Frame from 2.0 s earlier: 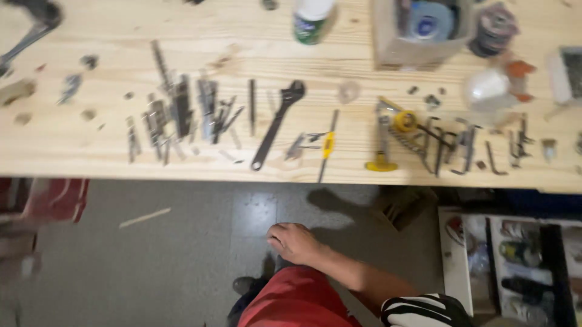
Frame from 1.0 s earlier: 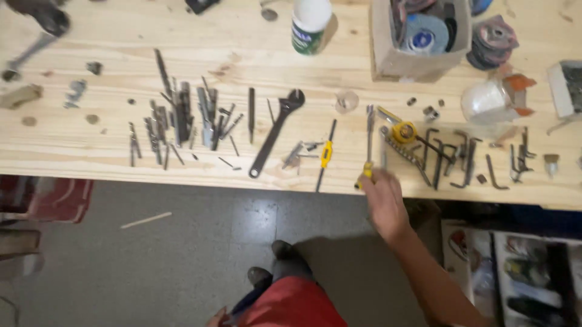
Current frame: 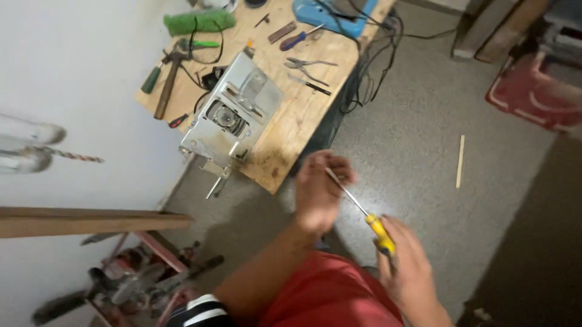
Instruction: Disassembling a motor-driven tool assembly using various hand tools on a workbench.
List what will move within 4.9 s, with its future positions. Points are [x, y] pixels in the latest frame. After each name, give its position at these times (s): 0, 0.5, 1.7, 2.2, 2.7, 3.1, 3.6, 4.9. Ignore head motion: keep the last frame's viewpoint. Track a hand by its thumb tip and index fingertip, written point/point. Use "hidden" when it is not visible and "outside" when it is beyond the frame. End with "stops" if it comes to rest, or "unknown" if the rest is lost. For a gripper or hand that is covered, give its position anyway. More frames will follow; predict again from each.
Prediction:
yellow T-handle socket driver: [368, 216] [275, 122] [287, 133] [369, 190] outside outside outside outside
left hand: [319, 158]/[331, 154] [257, 120]/[266, 114] [263, 117]/[271, 115] [389, 182]/[399, 180] outside outside outside outside
right hand: [381, 245]/[381, 221] [289, 130]/[278, 121] [307, 140]/[307, 143] [366, 196]/[365, 192] outside outside outside outside

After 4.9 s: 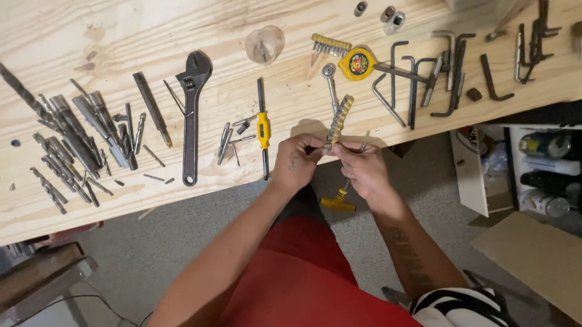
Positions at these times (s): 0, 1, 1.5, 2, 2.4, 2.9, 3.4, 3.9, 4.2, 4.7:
yellow T-handle socket driver: [344, 189] [347, 187] [340, 188] [310, 226] [282, 261] outside outside outside outside outside
yellow rail of sockets: [339, 121] [339, 125] [339, 123] [313, 127] [309, 125] [309, 125] hidden hidden hidden hidden
left hand: [326, 147]/[325, 141] [328, 148]/[327, 139] [329, 144]/[330, 137] [282, 148]/[284, 141] [222, 238]/[222, 232] outside outside outside outside outside
right hand: [330, 144]/[331, 143] [329, 145]/[330, 145] [324, 152]/[323, 145] [304, 157]/[318, 157] [225, 233]/[232, 239] outside outside outside outside outside

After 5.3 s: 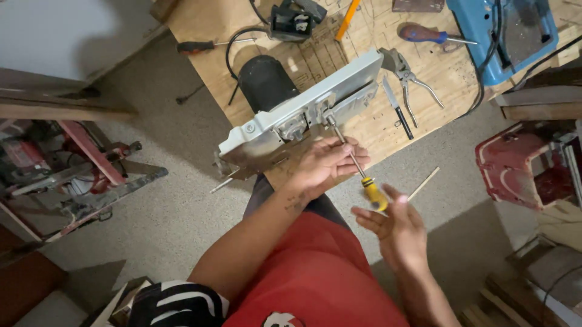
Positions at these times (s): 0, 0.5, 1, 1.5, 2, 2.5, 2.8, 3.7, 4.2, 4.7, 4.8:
yellow T-handle socket driver: [364, 176] [361, 176] [364, 175] [375, 172] [367, 174] [368, 169] [368, 173] [364, 180] stops
left hand: [351, 147]/[359, 143] [356, 145]/[357, 148] [362, 145]/[349, 151] [356, 147]/[365, 143] [356, 143]/[358, 147] [357, 141]/[362, 138] [333, 122]/[338, 119] [333, 132]/[338, 131] stops
right hand: [404, 195]/[389, 185] [353, 212]/[365, 192] [374, 218]/[391, 210] [418, 184]/[375, 194] [393, 206]/[411, 203] [369, 194]/[379, 180] [373, 197]/[370, 187] [364, 199]/[355, 195] [371, 200]/[360, 194] [372, 198]/[363, 184] [365, 196]/[368, 179]

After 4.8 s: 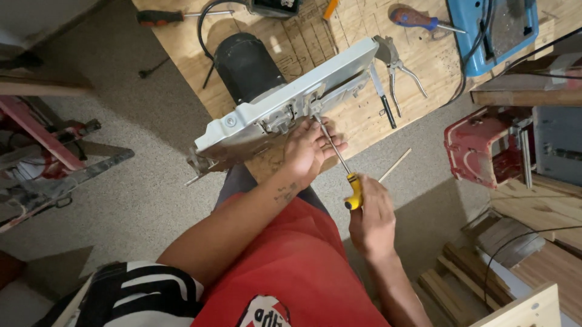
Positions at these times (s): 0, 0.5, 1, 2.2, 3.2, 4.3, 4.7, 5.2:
yellow T-handle socket driver: [349, 174] [350, 172] [349, 190] [203, 112] outside outside stops
black motor on grey metal plate assembly: [271, 98] [271, 98] [271, 98] [274, 99] [268, 103] [306, 133] [315, 145] [309, 146]
left hand: [318, 122]/[324, 119] [321, 120]/[326, 120] [335, 153]/[345, 156] [185, 98]/[200, 93] outside [299, 167]/[324, 147] [323, 187]/[342, 170] [319, 193]/[341, 176]
right hand: [352, 193]/[356, 177] [336, 190]/[346, 169] [336, 200]/[351, 191] [329, 95]/[346, 90] [328, 90]/[330, 88] [344, 145]/[348, 137] [351, 150]/[354, 123] [335, 156]/[336, 132]

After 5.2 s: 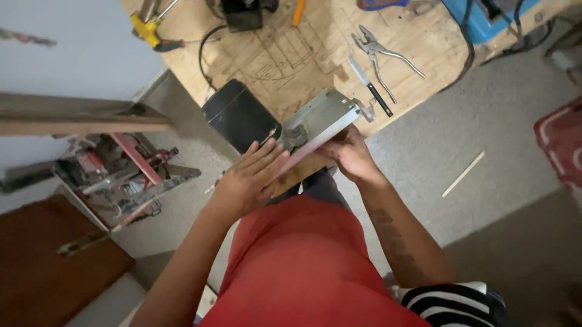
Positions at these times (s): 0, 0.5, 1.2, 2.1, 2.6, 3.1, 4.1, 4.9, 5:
black motor on grey metal plate assembly: [282, 138] [277, 136] [278, 139] [270, 144] [312, 139] [308, 144] [316, 144] [275, 149] [265, 149]
left hand: [278, 178]/[291, 157] [272, 178]/[283, 150] [274, 181]/[282, 154] [263, 198]/[251, 149] [233, 227]/[224, 184] [240, 191]/[237, 186] [218, 193]/[217, 197] [213, 190]/[208, 199] [204, 191]/[204, 198]
right hand: [313, 147]/[315, 125] [319, 133]/[324, 117] [341, 121]/[332, 122] [335, 117]/[326, 117] [361, 119]/[352, 111] [366, 121]/[356, 108] [385, 128]/[367, 104] [286, 153]/[306, 147] [291, 157]/[306, 150]

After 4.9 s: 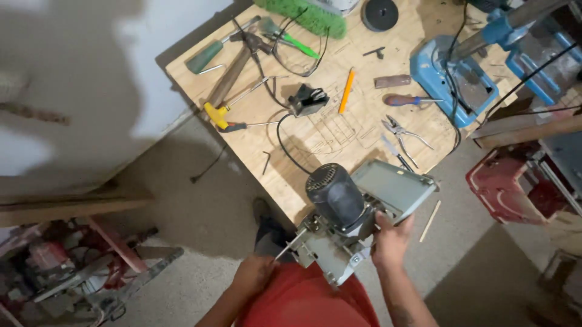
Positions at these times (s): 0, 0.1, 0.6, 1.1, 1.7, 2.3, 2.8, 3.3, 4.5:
black motor on grey metal plate assembly: [353, 213] [353, 214] [355, 215] [349, 214] [338, 216] [332, 208] [330, 205] [332, 207] [328, 214]
black plastic crank handle: [307, 91] [307, 91] [312, 94] [351, 51] [239, 274] [260, 292] [262, 290] [249, 274] [255, 269]
left hand: [278, 263]/[271, 275] [270, 266]/[268, 274] [329, 109]/[333, 104] [356, 57]/[358, 41] [243, 279]/[219, 269] [258, 288]/[243, 303] [257, 298]/[250, 296] [243, 286]/[246, 279] [262, 274]/[257, 267]
right hand: [380, 216]/[394, 209] [383, 219]/[393, 211] [388, 214]/[397, 204] [382, 206]/[387, 200] [344, 202]/[342, 198] [330, 182]/[333, 182] [329, 181]/[334, 182] [329, 181]/[333, 182] [324, 189]/[330, 187]

